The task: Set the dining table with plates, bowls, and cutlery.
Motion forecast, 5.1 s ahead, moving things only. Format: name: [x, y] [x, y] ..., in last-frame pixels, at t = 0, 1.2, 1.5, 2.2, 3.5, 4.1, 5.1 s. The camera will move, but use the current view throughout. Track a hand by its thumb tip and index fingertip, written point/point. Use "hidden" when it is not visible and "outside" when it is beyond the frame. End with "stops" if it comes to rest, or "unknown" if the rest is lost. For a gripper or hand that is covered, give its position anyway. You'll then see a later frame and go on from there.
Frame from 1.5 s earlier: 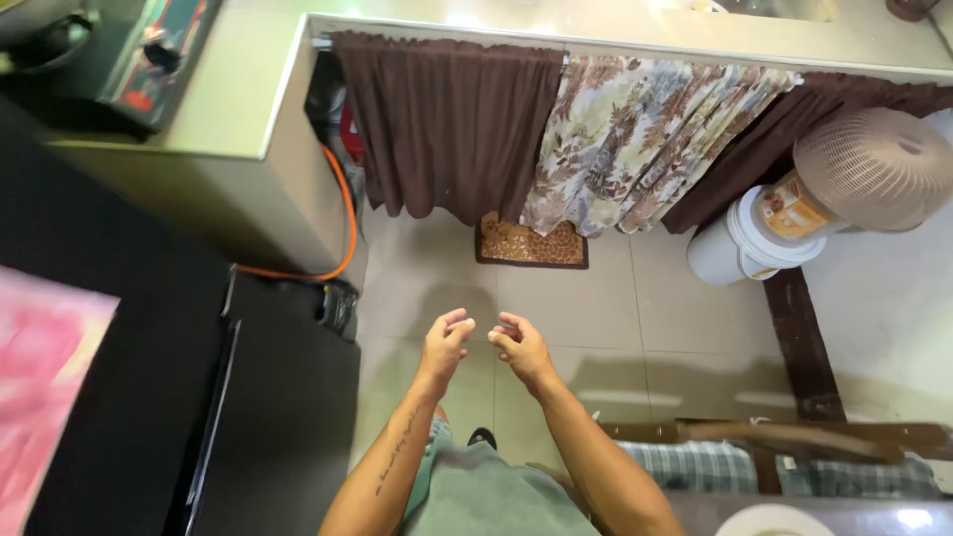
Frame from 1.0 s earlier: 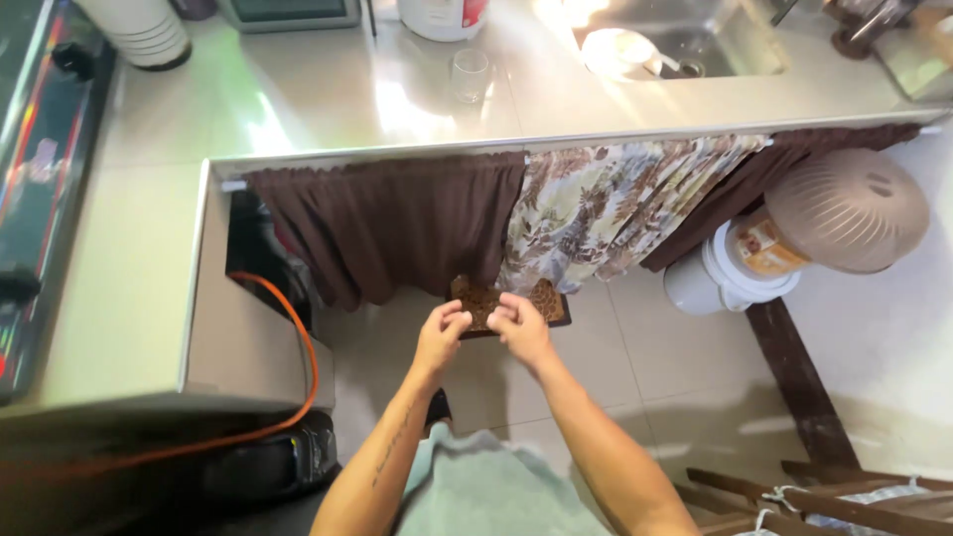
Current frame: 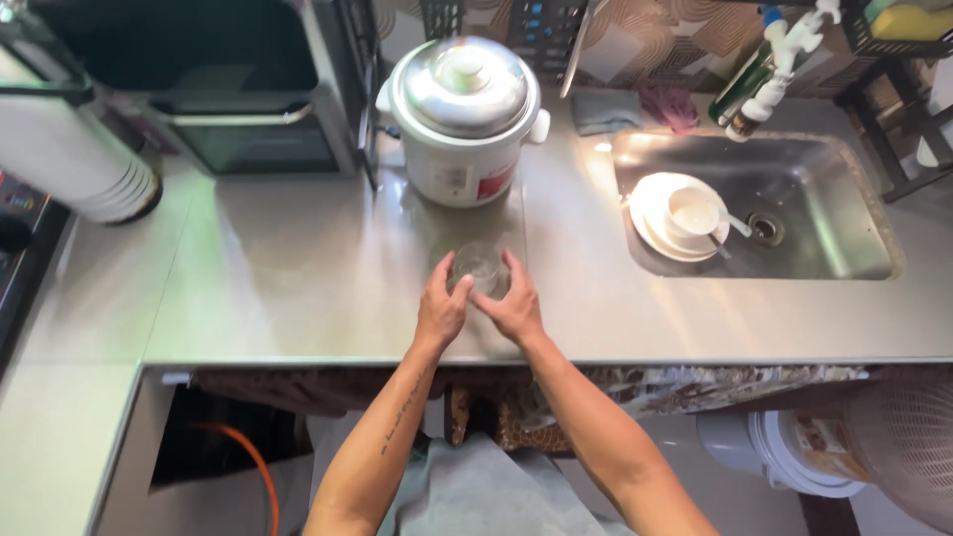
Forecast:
clear drinking glass: [479, 271] outside outside outside outside hidden outside
left hand: [467, 276]/[450, 253] outside outside outside outside unknown
right hand: [470, 292]/[510, 249] outside outside outside unknown

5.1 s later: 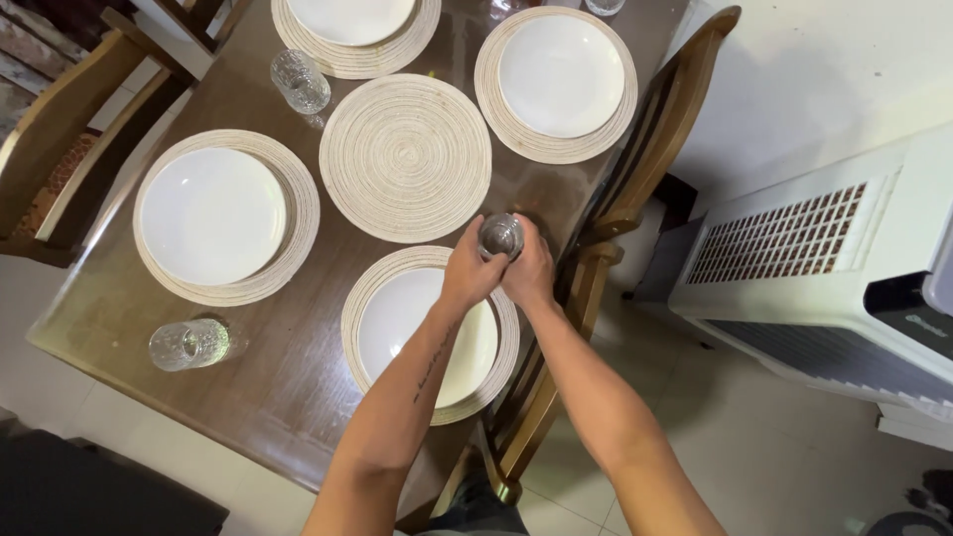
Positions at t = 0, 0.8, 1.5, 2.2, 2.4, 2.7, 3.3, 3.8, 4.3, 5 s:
left hand: [502, 258]/[476, 216] [447, 250]/[429, 221] [378, 297]/[358, 289] [93, 483]/[113, 470] outside outside outside outside outside outside
right hand: [494, 251]/[518, 214] [498, 274]/[517, 254] [475, 283]/[485, 279] [140, 453]/[151, 436] [14, 472]/[26, 450] outside outside outside outside outside

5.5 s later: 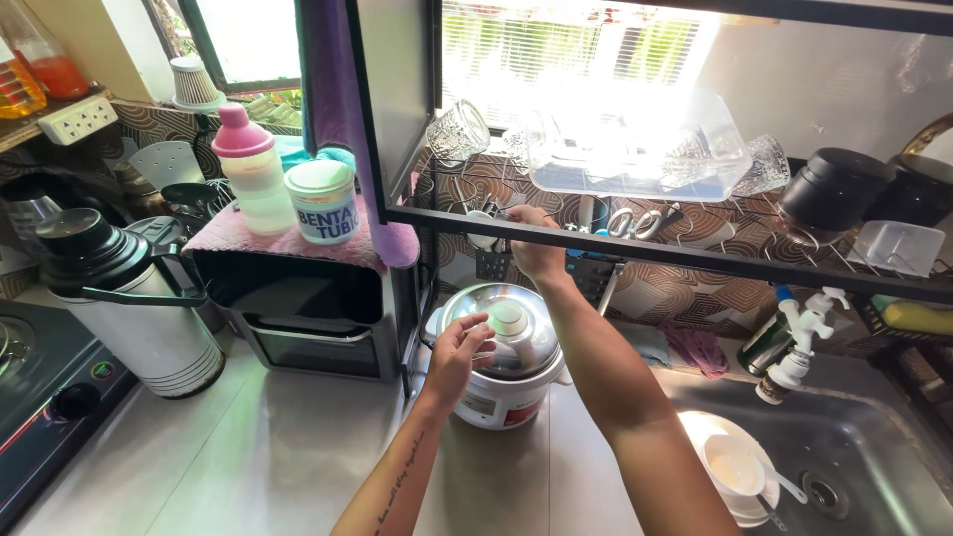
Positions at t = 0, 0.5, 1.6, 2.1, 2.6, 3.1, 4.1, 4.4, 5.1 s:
bunch of metal spoons: hidden [522, 308] [473, 385] [471, 372] [472, 384] [474, 413] [466, 390] [469, 373] [476, 376]
left hand: [481, 326]/[486, 315] [458, 347]/[472, 341] [477, 363]/[500, 378] [475, 350]/[499, 366] [474, 360]/[499, 374] [475, 387]/[501, 401] [465, 366]/[491, 375] [468, 351]/[494, 362] [471, 358]/[499, 364]
right hand: [514, 225]/[511, 211] [585, 262]/[589, 255] [543, 236]/[541, 232] [533, 233]/[534, 214] [578, 221]/[588, 209] [548, 327]/[557, 303] [525, 215]/[527, 209] [526, 218]/[528, 206] [588, 203]/[591, 200]

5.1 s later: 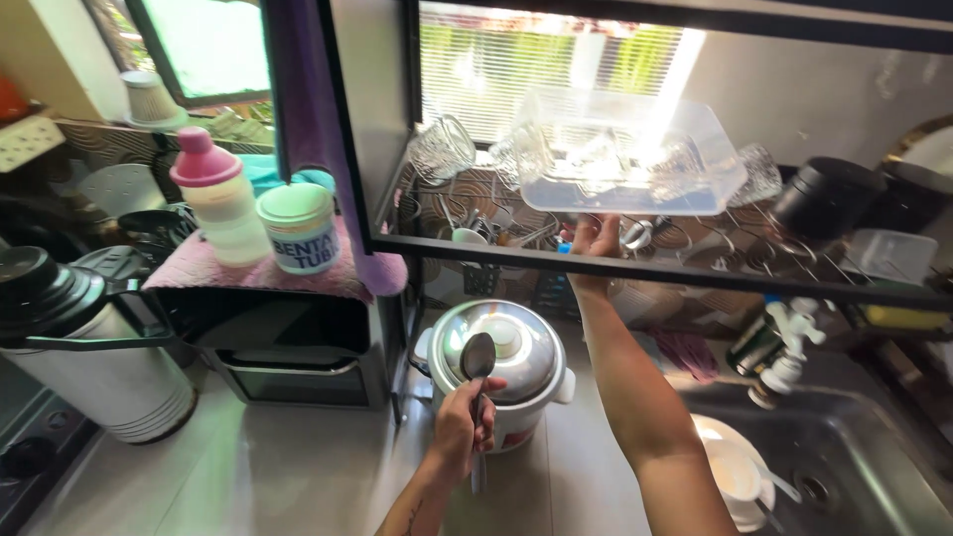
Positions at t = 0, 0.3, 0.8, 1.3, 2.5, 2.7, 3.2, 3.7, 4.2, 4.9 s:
bunch of metal spoons: [478, 399] [486, 416] [492, 426] [491, 415] [489, 386] [492, 388] [489, 388] [490, 390] [488, 392] [502, 397]
left hand: [472, 380]/[501, 384] [483, 394]/[506, 401] [486, 400]/[512, 409] [496, 395]/[512, 392] [492, 371]/[506, 369] [494, 370]/[508, 368] [493, 371]/[507, 368] [494, 373]/[508, 370] [491, 373]/[507, 371] [507, 380]/[521, 377]
right hand: [583, 212]/[586, 208] [610, 263]/[611, 260] [505, 370]/[500, 355] [531, 282]/[532, 274] [522, 228]/[498, 217] [510, 206]/[499, 202] [480, 222]/[479, 224] [481, 231]/[478, 224] [503, 203]/[501, 197] [562, 214]/[565, 206]

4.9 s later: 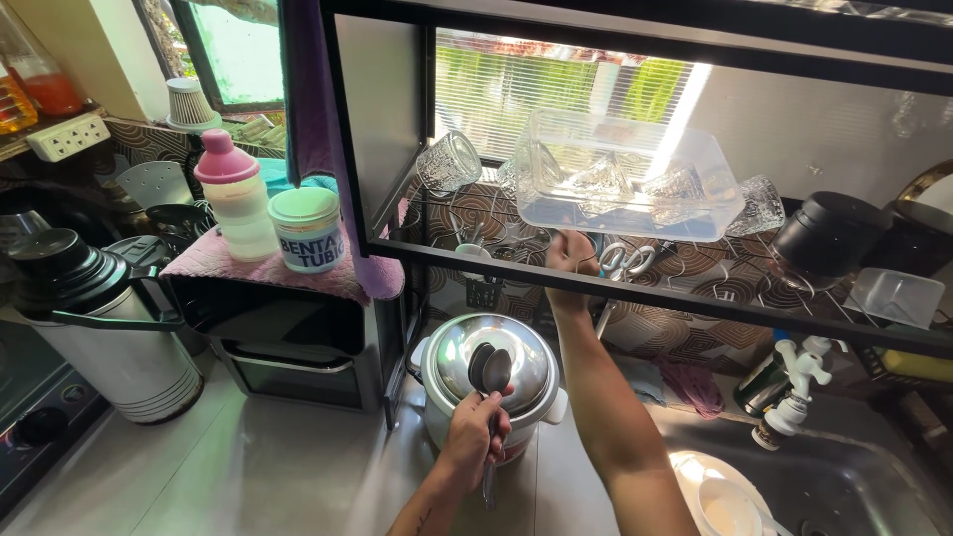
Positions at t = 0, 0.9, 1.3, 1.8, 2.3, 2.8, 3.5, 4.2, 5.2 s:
bunch of metal spoons: [490, 411] [477, 408] [477, 407] [475, 408] [468, 405] [508, 471] outside hidden hidden
shiny metal spoon: hidden hidden hidden [489, 236] [492, 328] [521, 471] outside hidden hidden
left hand: [495, 394]/[511, 393] [479, 390]/[496, 388] [478, 389]/[496, 390] [476, 389]/[494, 390] [472, 386]/[487, 395] [515, 443]/[533, 456] outside unknown
right hand: [564, 233]/[567, 225] [513, 220]/[506, 219] [505, 236]/[501, 227] [494, 248]/[484, 218] [493, 333]/[482, 321] [535, 439]/[541, 418] outside unknown

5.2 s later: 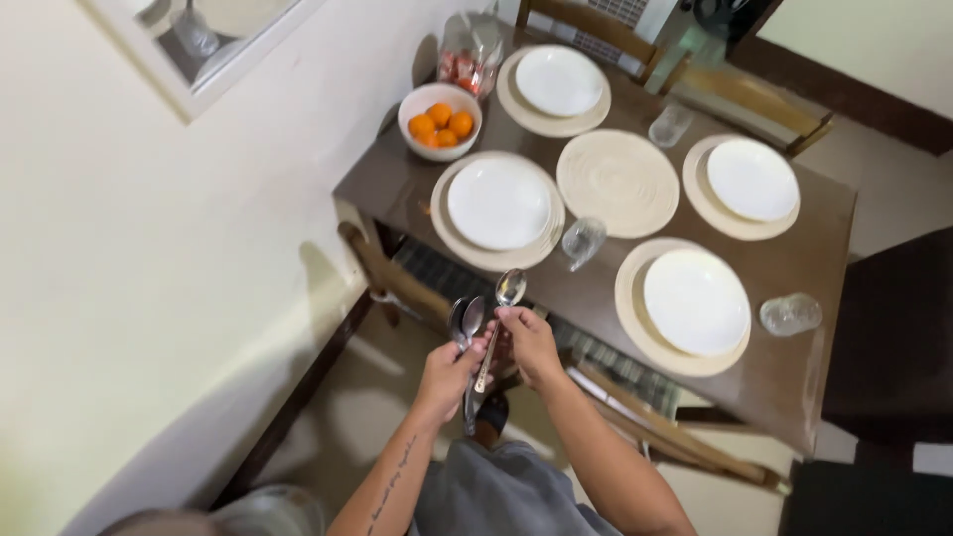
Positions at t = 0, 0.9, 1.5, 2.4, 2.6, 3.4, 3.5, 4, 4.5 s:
bunch of metal spoons: [468, 357] [445, 225] [454, 224] [613, 313] [627, 333] [620, 324] [621, 323] [733, 394] outside
shiny metal spoon: [499, 320] [504, 222] [505, 221] [507, 216] [507, 216] [507, 216] [507, 216] [507, 216] hidden
metal spoon: hidden hidden hidden [664, 307] [692, 322] [694, 318] [695, 317] [707, 320] [707, 320]
left hand: [480, 339]/[490, 342] [457, 215]/[464, 222] [461, 215]/[473, 221] [628, 308]/[635, 313] [643, 326]/[648, 334] [637, 314]/[641, 320] [638, 314]/[643, 320] [748, 385]/[756, 400] outside
right hand: [502, 308]/[496, 313] [501, 228]/[504, 225] [507, 225]/[515, 224] [655, 320]/[649, 321] [682, 334]/[676, 335] [687, 330]/[681, 332] [690, 329]/[685, 331] [763, 412]/[753, 409] outside

